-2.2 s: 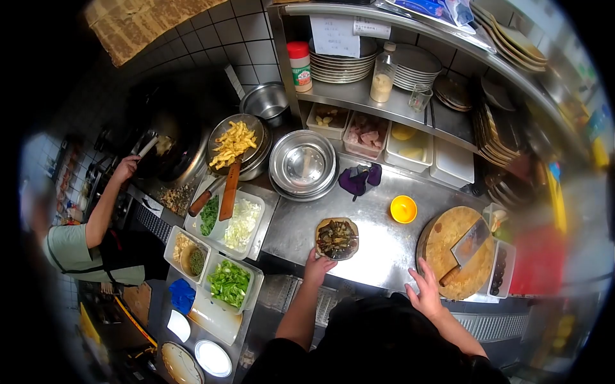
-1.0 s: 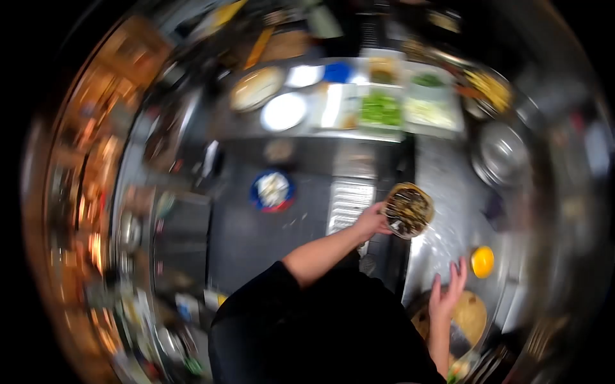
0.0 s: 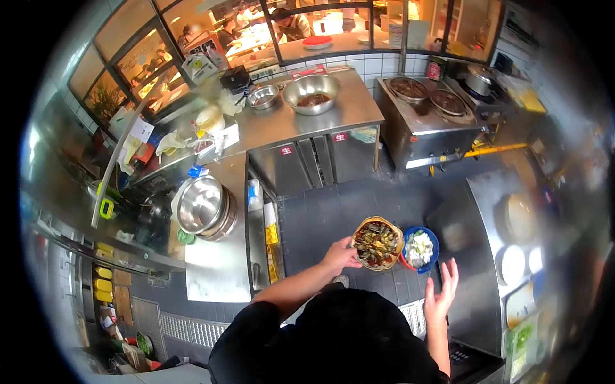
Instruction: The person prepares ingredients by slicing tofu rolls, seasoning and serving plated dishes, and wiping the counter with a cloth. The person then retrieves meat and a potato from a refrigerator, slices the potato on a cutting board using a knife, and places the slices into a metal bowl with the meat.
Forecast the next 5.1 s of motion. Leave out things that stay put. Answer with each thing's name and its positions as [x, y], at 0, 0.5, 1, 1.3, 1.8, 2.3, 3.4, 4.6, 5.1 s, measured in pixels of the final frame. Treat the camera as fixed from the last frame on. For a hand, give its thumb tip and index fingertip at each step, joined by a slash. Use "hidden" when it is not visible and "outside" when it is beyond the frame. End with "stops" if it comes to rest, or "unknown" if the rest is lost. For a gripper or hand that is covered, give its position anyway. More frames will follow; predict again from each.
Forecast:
octagonal dish of dark food: [378, 243] [321, 129] [314, 60] [326, 48] [349, 41] [358, 42] hidden [355, 25] hidden
sliding glass window pane: [322, 31] [322, 31] [322, 31] [320, 29] [322, 25] [297, 27] hidden [344, 26] [344, 26]
left hand: [356, 252]/[359, 239] [305, 145]/[307, 139] [303, 74]/[301, 74] [316, 60]/[315, 61] [341, 51]/[341, 52] [349, 48]/[350, 48] [363, 46]/[362, 46] [305, 152]/[305, 154] [359, 151]/[363, 150]
right hand: [432, 281]/[445, 264] [375, 128]/[378, 113] [363, 42]/[365, 38] [363, 26]/[364, 21] [354, 25]/[355, 24] [329, 28]/[328, 26] [335, 31]/[336, 30] [371, 87]/[376, 87] [373, 183]/[370, 200]

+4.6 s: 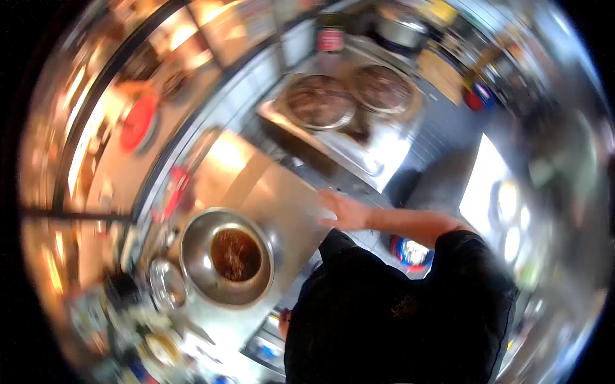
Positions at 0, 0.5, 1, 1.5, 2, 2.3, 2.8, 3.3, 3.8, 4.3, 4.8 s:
small yellow bowl: hidden [510, 344] [510, 344] [510, 344] [510, 344] [510, 344] [510, 344] [510, 344] [510, 344] [512, 353] [498, 372]
left hand: [288, 312]/[286, 308] [359, 295]/[356, 283] [448, 311]/[449, 302] [502, 250]/[496, 247] [502, 240]/[501, 237] [511, 246]/[503, 249] [511, 331]/[512, 328] [525, 330]/[529, 328] [539, 322]/[539, 323] [531, 324]/[531, 322] [527, 324]/[534, 314]
right hand: [320, 223]/[316, 199] [409, 327]/[403, 321] [453, 360]/[447, 355] [472, 361]/[470, 360] [492, 347]/[488, 348] [500, 360]/[503, 362] [491, 371]/[495, 371] [507, 368]/[509, 368] [511, 349]/[510, 350] [514, 357]/[512, 357] [500, 373]/[499, 373]

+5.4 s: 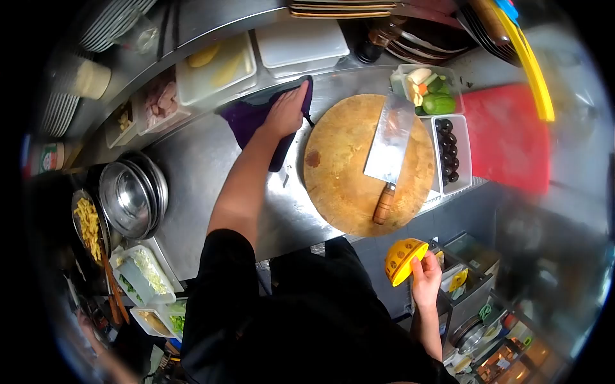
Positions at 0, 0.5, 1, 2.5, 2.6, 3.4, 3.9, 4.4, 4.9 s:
purple and grey cloth: [264, 120] [281, 120] [268, 204] [271, 164] [237, 198] [228, 232] [184, 249] [192, 219] [189, 221]
small yellow bowl: [405, 260] [406, 267] [404, 265] [388, 268] [374, 269] [268, 224] [198, 178] [199, 163] [199, 163]
left hand: [296, 109]/[304, 81] [306, 122]/[325, 100] [284, 230]/[308, 208] [288, 177]/[288, 157] [246, 209]/[244, 197] [230, 248]/[227, 240] [180, 259]/[166, 250] [198, 233]/[181, 221] [220, 235]/[200, 224]
right hand: [414, 259]/[414, 252] [411, 267]/[413, 256] [412, 262]/[412, 252] [401, 261]/[398, 250] [386, 260]/[382, 249] [285, 222]/[284, 215] [214, 178]/[219, 172] [226, 187]/[236, 181] [419, 215]/[425, 201]

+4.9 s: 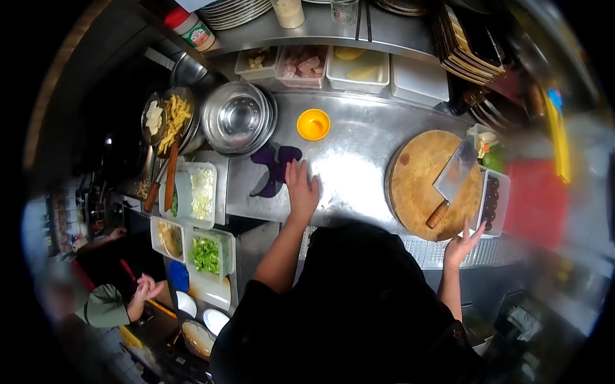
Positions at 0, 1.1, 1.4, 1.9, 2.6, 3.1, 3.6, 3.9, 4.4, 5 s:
grey refrigerator door: hidden [575, 162] [575, 162] [575, 162] [575, 162] [531, 328] [517, 293] [497, 271] stops
left hand: [314, 179]/[303, 162] [431, 269]/[451, 260] [468, 314]/[486, 308] [534, 280]/[545, 272] [579, 253]/[578, 243] [525, 342]/[523, 333] [506, 362]/[491, 362] [489, 340]/[475, 342] [486, 333]/[473, 335] [488, 333]/[476, 336]
right hand: [461, 228]/[468, 219] [432, 321]/[425, 321] [451, 353]/[446, 352] [479, 346]/[481, 354] [539, 294]/[543, 291] [559, 267]/[558, 260] [564, 195]/[560, 190] [576, 162]/[574, 156] [577, 159]/[575, 153] [576, 187]/[575, 181]

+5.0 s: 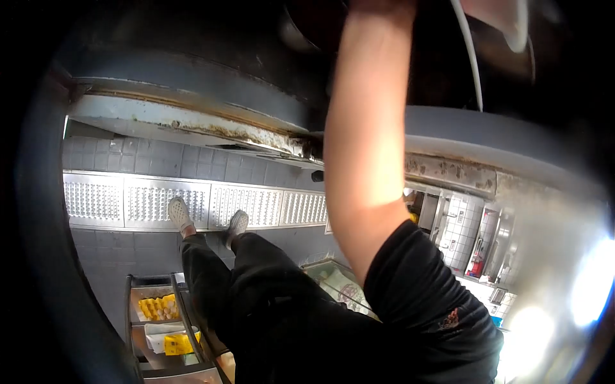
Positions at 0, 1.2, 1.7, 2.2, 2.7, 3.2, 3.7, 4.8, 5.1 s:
grey refrigerator door: [43, 221] outside outside outside hidden hidden hidden hidden hidden
metal bowl of raw meat: hidden [277, 250] [85, 358] hidden hidden hidden hidden hidden hidden
right hand: outside [313, 265]/[307, 261] [98, 356]/[98, 353] unknown

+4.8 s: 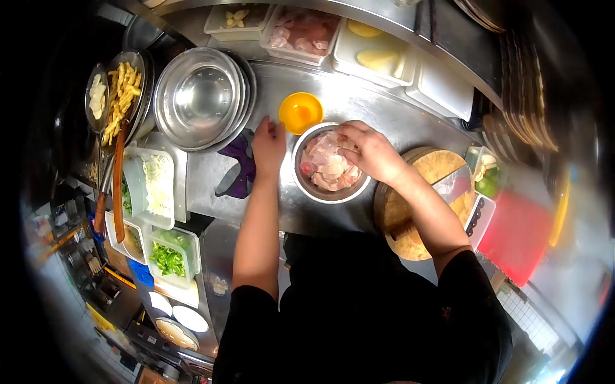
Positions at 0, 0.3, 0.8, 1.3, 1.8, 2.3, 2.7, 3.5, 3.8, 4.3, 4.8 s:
small yellow bowl: [301, 112] [288, 95] [278, 83] stops
cleaver with wooden handle: [450, 188] [450, 188] [440, 202] [414, 205] [407, 213] [406, 222] [456, 229] [458, 234] [453, 225] [459, 239] [456, 233]
peeled potato piece: [378, 60] [378, 60] [378, 60] [365, 57] [404, 62] [446, 202] [449, 208] [445, 212] stops
left hand: [282, 126]/[273, 118] [281, 109]/[282, 106] [414, 238]/[423, 222] [375, 234]/[390, 218] [363, 236]/[379, 222] [352, 250]/[360, 231] [393, 252]/[427, 236] [394, 259]/[427, 241] [395, 247]/[425, 230] [396, 260]/[430, 244] [396, 252]/[427, 237]
right hand: [345, 153]/[339, 132] [400, 161]/[402, 141] [433, 129]/[435, 114] [370, 60]/[360, 44] [399, 77]/[408, 58] [443, 212]/[456, 198] [448, 221]/[455, 215] [441, 228]/[446, 222] [443, 229]/[448, 223] [447, 228]/[451, 225] [448, 229]/[451, 227]

